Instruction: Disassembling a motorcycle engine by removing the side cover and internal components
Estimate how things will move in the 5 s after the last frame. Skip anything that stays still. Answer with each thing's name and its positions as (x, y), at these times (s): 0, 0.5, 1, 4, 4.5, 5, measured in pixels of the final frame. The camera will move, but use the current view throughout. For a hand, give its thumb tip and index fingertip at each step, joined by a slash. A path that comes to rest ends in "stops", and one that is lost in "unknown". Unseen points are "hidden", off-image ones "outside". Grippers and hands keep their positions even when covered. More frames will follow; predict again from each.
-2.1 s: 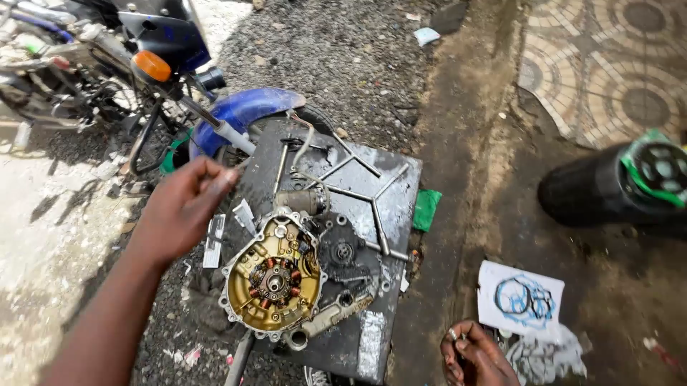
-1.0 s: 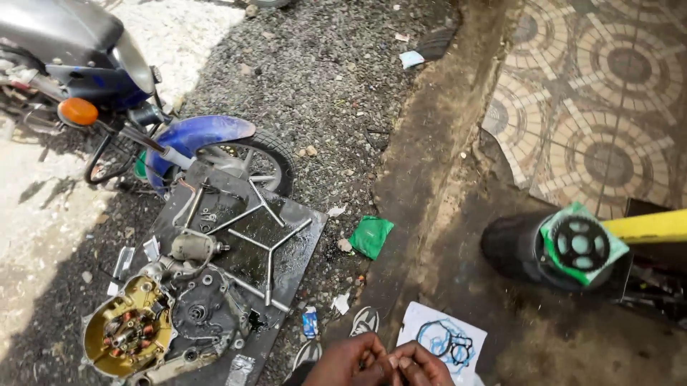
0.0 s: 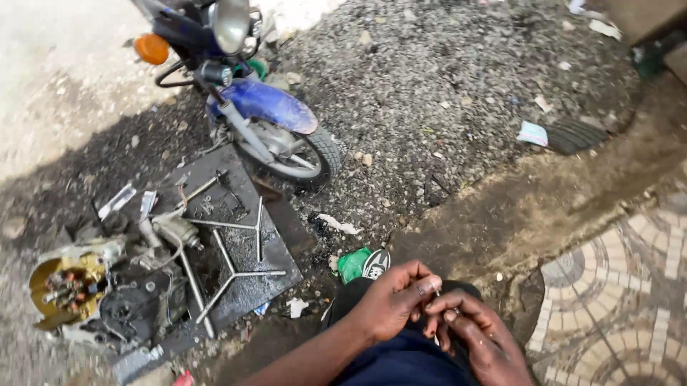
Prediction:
handful of bolts: (435, 295) (482, 200) hidden hidden (237, 244) (190, 264)
left hand: (439, 279)/(435, 292) (431, 237)/(436, 251) unknown
right hand: (449, 306)/(428, 313) (486, 203)/(470, 209) (393, 189)/(390, 207) unknown

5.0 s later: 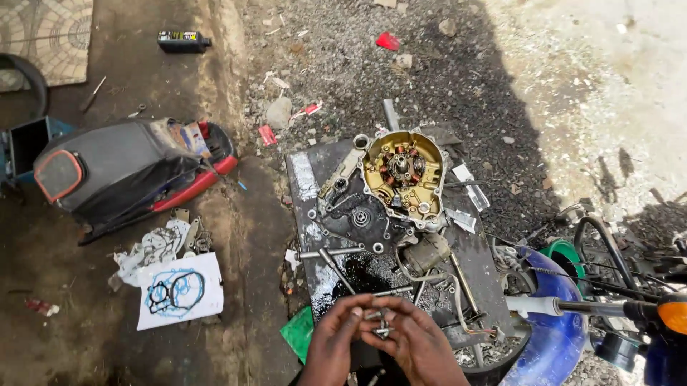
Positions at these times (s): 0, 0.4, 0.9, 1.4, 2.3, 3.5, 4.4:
engine crankcase with gold stator housing: (384, 193) (384, 193) (384, 193) (384, 193) (384, 193) (384, 193) (375, 177)
handful of bolts: (381, 325) (382, 321) (356, 318) (372, 344) hidden hidden hidden
left hand: (359, 310)/(372, 299) (345, 302)/(359, 292) (336, 300)/(362, 293) (365, 316)/(389, 321) (410, 303)/(425, 308) (292, 152)/(318, 160) (345, 110)/(363, 144)
right hand: (388, 312)/(374, 306) (411, 290)/(371, 301) (420, 321)/(368, 302) (360, 359)/(370, 333) (451, 308)/(448, 301) (465, 198)/(441, 217) (455, 182)/(444, 207)

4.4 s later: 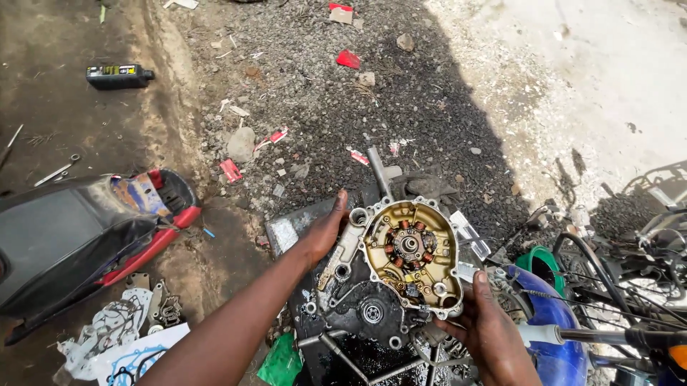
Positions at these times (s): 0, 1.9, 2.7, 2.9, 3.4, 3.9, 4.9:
engine crankcase with gold stator housing: (389, 273) (297, 313) (378, 279) (384, 274) (396, 263) (389, 261) (384, 259)
left hand: (341, 191)/(356, 211) (204, 362)/(236, 339) (279, 308)/(305, 291) (285, 306)/(321, 276) (329, 283)/(341, 261) (328, 289)/(320, 264) (334, 286)/(325, 245)
right hand: (481, 272)/(461, 283) (305, 321)/(325, 294) (395, 202)/(419, 240) (403, 199)/(423, 235) (426, 187)/(441, 222) (425, 185)/(447, 222) (510, 372)/(502, 365)

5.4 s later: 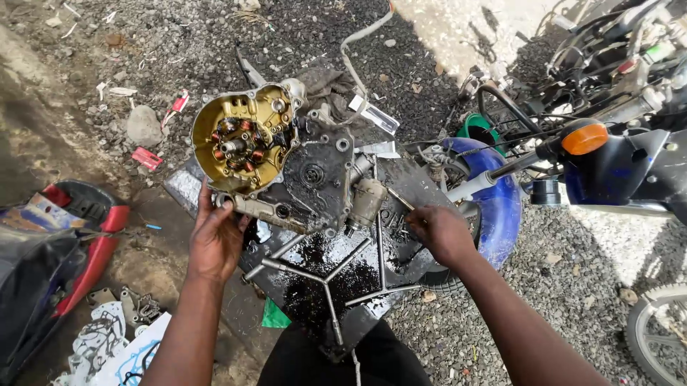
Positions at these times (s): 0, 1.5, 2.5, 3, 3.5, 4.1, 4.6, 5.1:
steel bolt: hidden (361, 181) (348, 164) hidden hidden hidden hidden hidden
long steel bolt: hidden hidden hidden hidden hidden (406, 231) (379, 219) (356, 208)
left hand: (228, 206)/(207, 174) (207, 198)/(203, 169) (196, 195)/(200, 172) (197, 192)/(200, 172) stops
right hand: (413, 227)/(411, 224) (369, 197)/(372, 191) (350, 178)/(353, 170) (429, 201)/(424, 207) (415, 236)/(419, 230) (405, 236)/(411, 226) (382, 230)/(379, 217) (365, 227)/(361, 214)

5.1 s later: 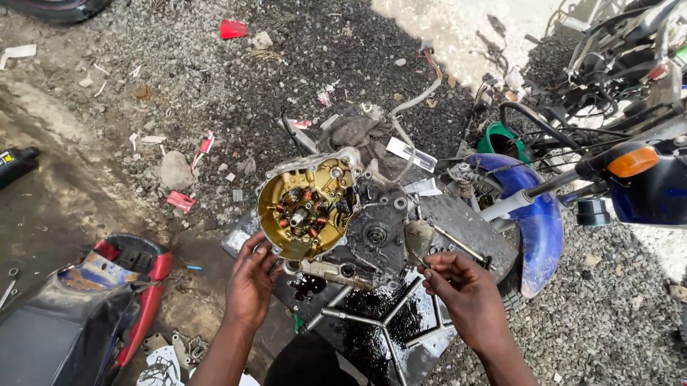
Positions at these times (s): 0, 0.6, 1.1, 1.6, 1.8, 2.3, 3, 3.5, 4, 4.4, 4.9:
long steel bolt: (420, 261) (413, 281) (411, 274) (407, 264) (412, 261) hidden hidden hidden hidden hidden hidden
steel bolt: hidden hidden hidden hidden hidden hidden hidden (406, 327) (352, 313) (365, 287) (363, 288)
left hand: (263, 251)/(265, 235) (265, 253)/(265, 236) (265, 252)/(265, 235) (261, 251)/(261, 235) (261, 252)/(261, 234) (257, 263)/(262, 247) (266, 296)/(273, 281) (404, 335)/(403, 322) (354, 314)/(352, 310) (355, 293)/(347, 281) (346, 297)/(349, 282)
right hand: (433, 281)/(426, 267) (424, 293)/(417, 282) (422, 290)/(415, 281) (408, 272)/(413, 273) (418, 276)/(416, 270) (465, 279)/(467, 273) (464, 273)/(471, 276) (411, 337)/(413, 340) (400, 344)/(395, 342) (418, 346)/(411, 345) (414, 343)/(409, 345)

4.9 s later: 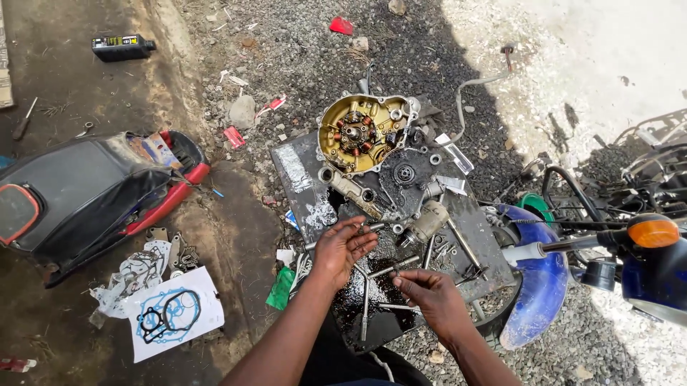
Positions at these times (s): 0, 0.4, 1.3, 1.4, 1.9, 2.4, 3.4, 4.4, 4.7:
steel bolt: (372, 226) (371, 225) (372, 225) (369, 227) (372, 223) (374, 222) (348, 190) hidden hidden
left hand: (355, 226)/(363, 217) (353, 223)/(365, 219) (357, 230)/(360, 222) (353, 227)/(356, 220) (362, 229)/(366, 220) (371, 225)/(365, 218) (348, 196)/(345, 188) (351, 192)/(345, 186) (348, 190)/(345, 186)
right hand: (397, 281)/(392, 283) (391, 274)/(384, 270) (398, 267)/(389, 260) (396, 268)/(388, 262) (388, 270)/(379, 264) (387, 278)/(379, 269) (376, 280)/(378, 270) (376, 268)/(378, 262) (353, 263)/(358, 259)

